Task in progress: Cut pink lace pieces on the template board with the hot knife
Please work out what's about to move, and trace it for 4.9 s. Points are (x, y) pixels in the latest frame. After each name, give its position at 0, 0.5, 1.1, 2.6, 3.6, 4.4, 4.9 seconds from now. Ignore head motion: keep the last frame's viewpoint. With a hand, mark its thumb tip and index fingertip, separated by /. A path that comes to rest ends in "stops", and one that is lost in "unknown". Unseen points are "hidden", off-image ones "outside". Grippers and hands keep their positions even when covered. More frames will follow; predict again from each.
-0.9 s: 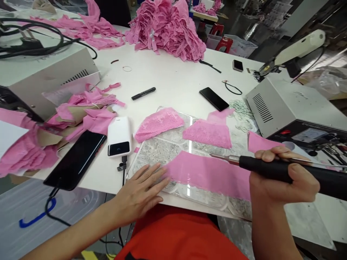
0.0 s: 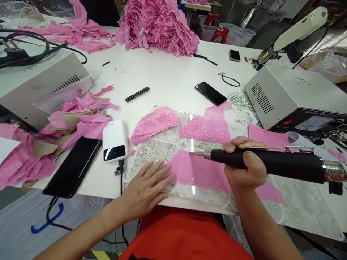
black hot knife: (269, 162) (296, 169) (318, 172) (323, 185) (339, 190) (327, 177) (343, 184)
left hand: (164, 191)/(174, 177) (164, 189)/(174, 176) (162, 187)/(174, 175) (162, 186)/(173, 175) (195, 197)/(207, 187) (204, 196)/(213, 183) (216, 206)/(225, 192)
right hand: (242, 154)/(241, 149) (275, 159)/(271, 153) (295, 162)/(290, 156) (301, 175)/(293, 169) (317, 179)/(311, 170) (297, 164)/(293, 158) (318, 173)/(313, 163)

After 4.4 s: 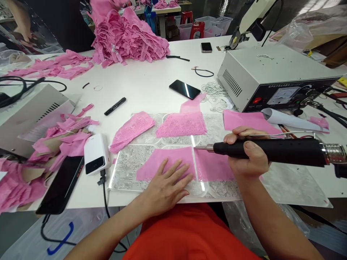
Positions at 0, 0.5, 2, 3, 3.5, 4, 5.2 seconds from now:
black hot knife: (268, 150) (285, 153) (328, 164) (298, 157) (285, 158) (272, 159) outside
left hand: (185, 190)/(192, 176) (195, 198)/(203, 183) (195, 195)/(203, 182) (196, 200)/(203, 186) (197, 204)/(203, 188) (198, 205)/(204, 188) (194, 195)/(204, 185)
right hand: (245, 143)/(243, 138) (266, 147)/(261, 139) (313, 159)/(311, 151) (278, 151)/(275, 145) (269, 155)/(265, 147) (253, 155)/(248, 149) outside

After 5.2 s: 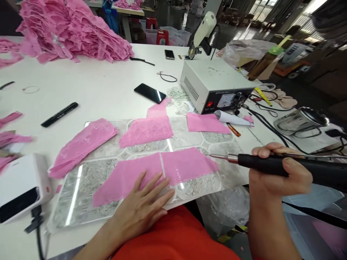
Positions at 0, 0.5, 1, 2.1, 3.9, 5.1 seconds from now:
black hot knife: (290, 168) (273, 165) (269, 162) (280, 169) (239, 164) (239, 164)
lined pink lace panel: (132, 177) (132, 177) (132, 177) (132, 177) (132, 177) (135, 184)
lined pink lace panel: (187, 164) (187, 164) (187, 164) (187, 164) (152, 176) (140, 179)
left hand: (165, 205)/(173, 192) (163, 204)/(173, 191) (163, 204)/(173, 191) (162, 203)/(172, 190) (128, 173)/(137, 174) (106, 201)/(115, 199)
right hand: (281, 163)/(274, 155) (262, 157)/(258, 152) (256, 154)/(253, 150) (268, 162)/(265, 157) (216, 183)/(211, 176) (162, 154)/(163, 155)

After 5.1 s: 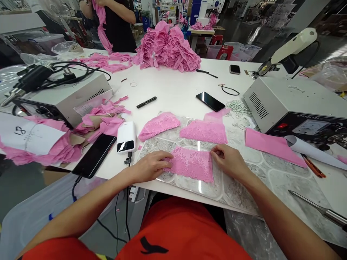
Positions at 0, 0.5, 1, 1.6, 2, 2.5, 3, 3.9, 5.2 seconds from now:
lined pink lace panel: (187, 165) (189, 165) (190, 150) (160, 129) (162, 129) hidden hidden hidden hidden
lined pink lace panel: (191, 163) (189, 163) (190, 148) (161, 125) (165, 124) (157, 124) stops
sheer pink lace piece: hidden hidden hidden hidden hidden (200, 131) (196, 128) (185, 160) (185, 160)
left hand: (165, 166)/(170, 169) (164, 175)/(168, 169) (159, 142)/(161, 145) (146, 134)/(146, 137) (152, 135)/(149, 134) (183, 134)/(180, 138) (185, 127)/(185, 132) (179, 137)/(178, 139) (183, 129)/(182, 134)
right hand: (213, 153)/(212, 155) (211, 181)/(204, 176) (206, 137)/(207, 142) (178, 124)/(174, 127) (187, 124)/(182, 125) (212, 141)/(208, 138) (204, 138)/(202, 133) (189, 135)/(187, 139) (187, 131)/(189, 136)

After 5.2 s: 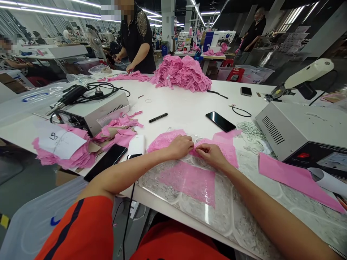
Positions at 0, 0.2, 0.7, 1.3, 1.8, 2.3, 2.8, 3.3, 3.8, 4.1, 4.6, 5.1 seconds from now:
sheer pink lace piece: (214, 149) (213, 149) (213, 149) (212, 148) (242, 148) (270, 213) (274, 214) (274, 214) (274, 214) (274, 214) (274, 214) hidden
plain pink lining piece: hidden hidden hidden hidden hidden hidden (300, 174) (292, 170) (294, 170) (295, 170) (287, 203) (280, 214)
plain pink lining piece: hidden hidden hidden hidden hidden hidden (293, 171) (287, 168) (289, 169) (290, 169) (278, 200) (271, 211)
left hand: (191, 146)/(190, 151) (191, 146)/(189, 151) (194, 147)/(191, 150) (185, 148)/(187, 152) (230, 155)/(222, 153) (219, 201)/(220, 202) (260, 166)/(259, 164) (270, 168)/(267, 162) (272, 169)/(267, 164) (266, 162)/(263, 165) (251, 188)/(248, 192) (239, 200)/(235, 206)
right hand: (196, 150)/(197, 154) (198, 150)/(201, 155) (197, 149)/(200, 154) (218, 138)/(221, 141) (259, 141)/(262, 146) (312, 251)/(314, 259) (297, 186)/(291, 185) (301, 186)/(290, 182) (280, 174)/(272, 172) (282, 173)/(275, 172) (310, 223)/(296, 219) (318, 247)/(300, 235)

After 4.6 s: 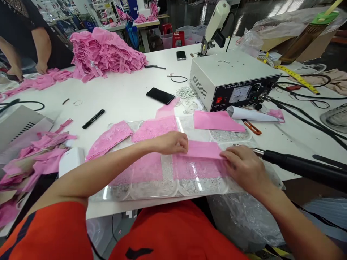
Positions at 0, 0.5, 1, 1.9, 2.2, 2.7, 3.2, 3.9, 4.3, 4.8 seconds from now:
plain pink lining piece: (205, 150) (203, 161) (201, 157) (197, 155) (196, 155) (197, 158) (205, 169) (196, 169) stops
plain pink lining piece: (205, 149) (203, 160) (201, 157) (196, 154) (195, 154) (196, 157) (180, 162) (138, 168) stops
left hand: (185, 151)/(184, 155) (181, 165)/(180, 171) (219, 172)/(219, 169) (225, 167)/(223, 174) (226, 167)/(221, 174) (226, 162)/(224, 169) (175, 142)/(174, 146) (113, 183)/(116, 183) stops
right hand: (225, 155)/(219, 156) (231, 168)/(222, 166) (236, 168)/(229, 165) (239, 170)/(237, 164) (240, 172)/(235, 170) (242, 178)/(239, 179) (186, 163)/(185, 161) (161, 171)/(152, 175) (161, 175)/(154, 179) (160, 178)/(155, 183)

